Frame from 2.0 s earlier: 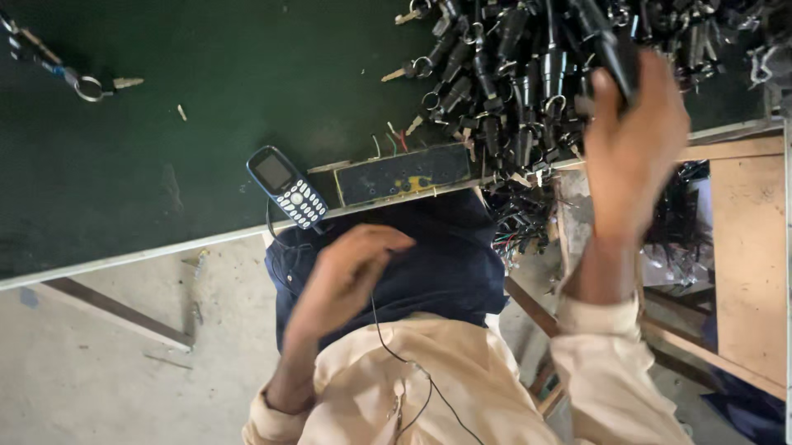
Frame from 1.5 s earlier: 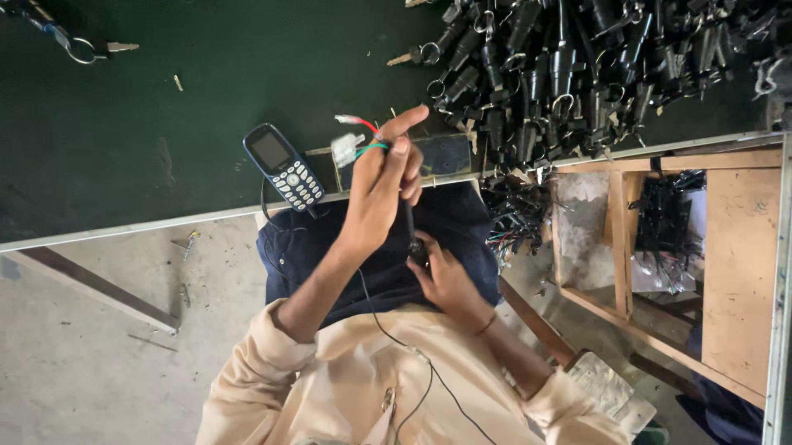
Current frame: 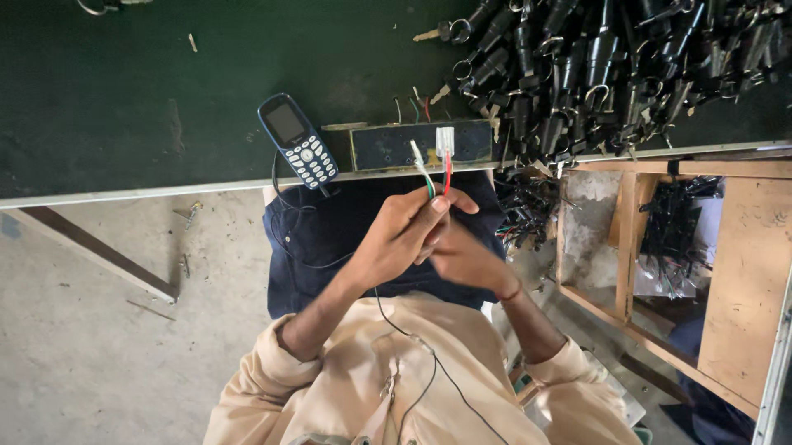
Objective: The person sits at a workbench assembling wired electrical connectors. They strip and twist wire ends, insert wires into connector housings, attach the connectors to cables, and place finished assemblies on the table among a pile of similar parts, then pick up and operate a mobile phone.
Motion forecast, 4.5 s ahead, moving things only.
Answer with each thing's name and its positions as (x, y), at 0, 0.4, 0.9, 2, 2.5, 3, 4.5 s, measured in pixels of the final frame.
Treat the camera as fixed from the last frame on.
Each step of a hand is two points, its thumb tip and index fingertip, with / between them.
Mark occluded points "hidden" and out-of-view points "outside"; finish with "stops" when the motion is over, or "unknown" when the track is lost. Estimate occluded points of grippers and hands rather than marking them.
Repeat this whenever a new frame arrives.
black wired ignition switch with keys: (439, 195) (407, 216) (425, 260) (450, 219) (453, 264) (442, 177) (460, 95)
left hand: (446, 197)/(469, 210) (409, 243)/(445, 247) (427, 225)/(454, 215) (473, 235)/(476, 205) (492, 301)/(511, 282) (512, 213)/(526, 189) (520, 149)/(555, 103)
right hand: (416, 253)/(407, 223) (402, 298)/(404, 263) (421, 284)/(422, 263) (458, 269)/(452, 259) (510, 298)/(529, 261) (698, 240)/(695, 223) (582, 130)/(664, 60)

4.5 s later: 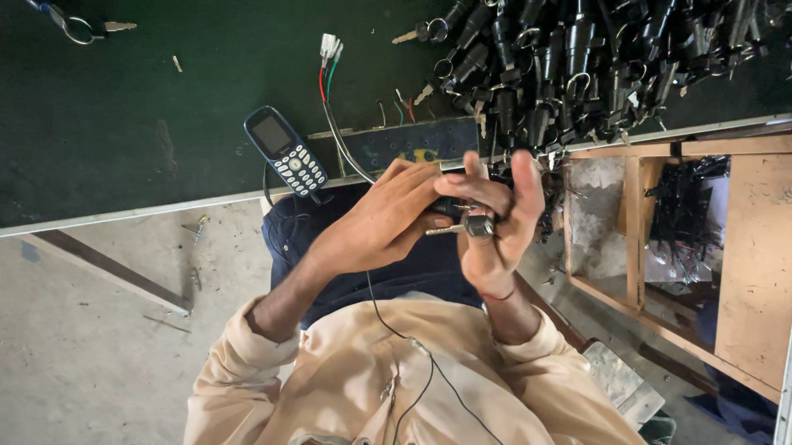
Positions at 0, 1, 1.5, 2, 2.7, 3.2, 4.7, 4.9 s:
black wired ignition switch with keys: (377, 183) (338, 120) (378, 247) stops
black wired ignition switch with keys: hidden hidden (602, 80) (439, 254) (438, 257) (428, 295) (431, 352) (430, 359)
left hand: (436, 222)/(455, 186) (357, 187)/(380, 150) (433, 269)/(445, 258) (451, 202)/(477, 178) (432, 271)/(461, 287) (455, 294)/(457, 287) (449, 345)/(453, 341) (454, 350)/(453, 346)
right hand: (480, 209)/(527, 159) (490, 254)/(517, 207) (574, 79)/(615, 66) (422, 278)/(437, 254) (444, 293)/(435, 266) (472, 285)/(477, 277) (468, 350)/(464, 339) (470, 347)/(465, 339)

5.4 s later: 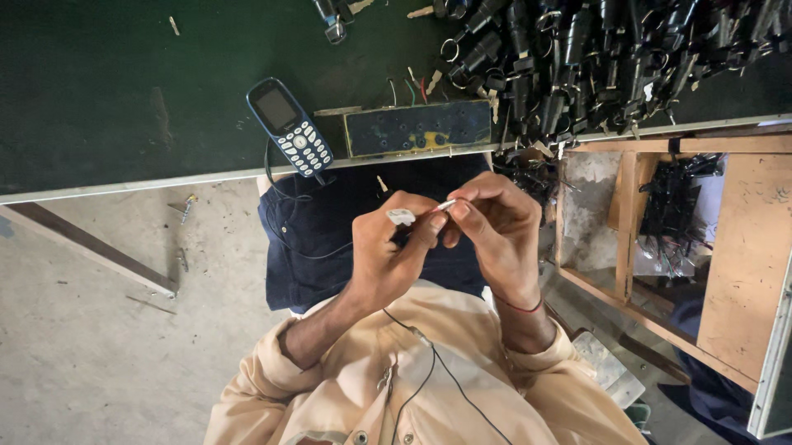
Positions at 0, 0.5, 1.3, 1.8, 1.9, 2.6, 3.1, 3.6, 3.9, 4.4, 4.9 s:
black wired ignition switch with keys: (403, 231) (403, 238) (384, 207) (383, 181) (400, 181) (369, 208) (426, 126) (412, 157) (401, 172) (405, 146) (407, 136)
left hand: (439, 218)/(437, 217) (437, 224)/(435, 226) (406, 200)/(414, 198) (407, 160)/(410, 154) (427, 159)/(428, 153) (385, 182)/(385, 171) (434, 121)/(446, 80) (410, 139)/(412, 122) (396, 148)/(403, 128) (431, 159)/(424, 120) (440, 148)/(430, 115)
right hand: (457, 207)/(458, 201) (463, 221)/(459, 208) (449, 210)/(434, 185) (444, 189)/(438, 167) (470, 153)/(464, 146) (423, 204)/(404, 171) (474, 140)/(421, 138) (448, 180)/(419, 189) (433, 206)/(406, 199) (440, 180)/(435, 165) (457, 182)/(467, 175)

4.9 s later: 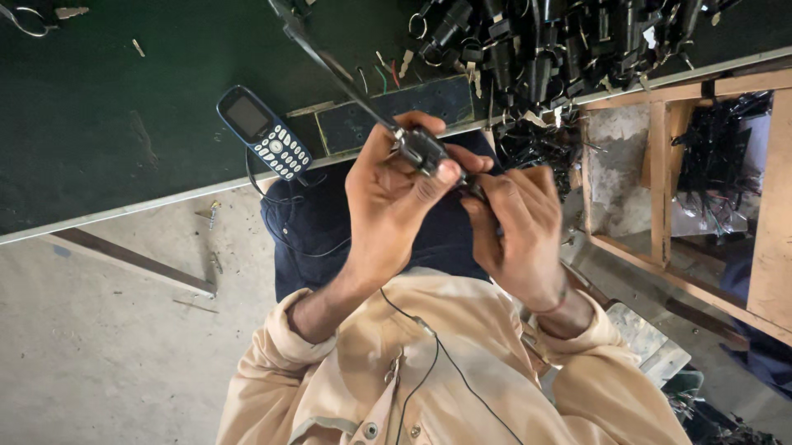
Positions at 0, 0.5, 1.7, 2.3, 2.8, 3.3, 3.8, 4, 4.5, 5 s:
black wired ignition switch with keys: (418, 148) (333, 90) (418, 201) (411, 240) (346, 163) (324, 137) stops
black wired ignition switch with keys: hidden hidden hidden hidden hidden hidden (577, 119) (578, 147) (402, 305) (403, 312)
left hand: (448, 172)/(436, 138) (284, 89)/(363, 78) (381, 261)/(419, 230) (403, 337)/(399, 294) (344, 264)/(295, 220) (412, 323)/(419, 309) (413, 333)/(421, 320) (417, 336)/(424, 324) (388, 299)/(420, 273) (386, 341)/(421, 327)
right hand: (471, 195)/(480, 189) (584, 196)/(599, 152) (458, 310)/(465, 286) (432, 332)/(432, 325) (398, 337)/(385, 310) (541, 157)/(557, 149) (567, 152)/(575, 150) (564, 162)/(577, 168) (412, 316)/(413, 311) (397, 328)/(395, 311)

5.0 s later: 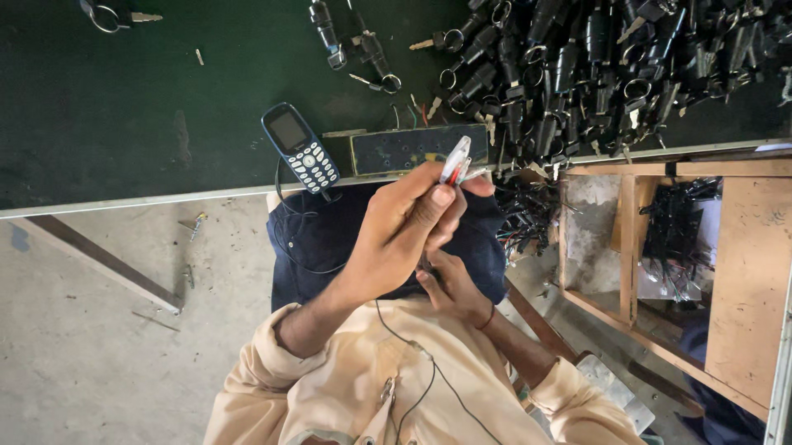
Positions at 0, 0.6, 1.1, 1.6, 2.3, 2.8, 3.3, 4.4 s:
black wired ignition switch with keys: (436, 222) (434, 201) (439, 223) (432, 220) (417, 216) (423, 215) (449, 174) (418, 153)
left hand: (448, 186)/(481, 187) (452, 194)/(451, 187) (452, 214)/(438, 214) (450, 216)/(449, 209) (437, 208)/(437, 204) (433, 198)/(436, 197) (438, 97)/(449, 86) (412, 76)/(437, 72)
right hand: (412, 271)/(410, 255) (486, 173)/(479, 166) (474, 200)/(474, 193) (480, 202)/(477, 194) (477, 203)/(469, 198) (449, 227)/(440, 177) (461, 187)/(438, 190) (436, 177)/(455, 182)

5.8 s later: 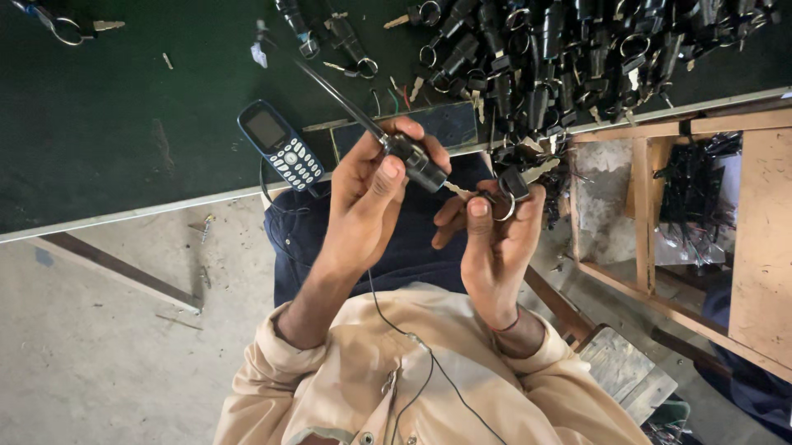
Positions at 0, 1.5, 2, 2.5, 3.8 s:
black wired ignition switch with keys: (411, 158) outside stops
black wired ignition switch with keys: hidden hidden outside (367, 25) (373, 142)
left hand: (389, 164)/(416, 137) (424, 169)/(441, 158) (412, 175)/(421, 147) outside (393, 127)/(402, 124)

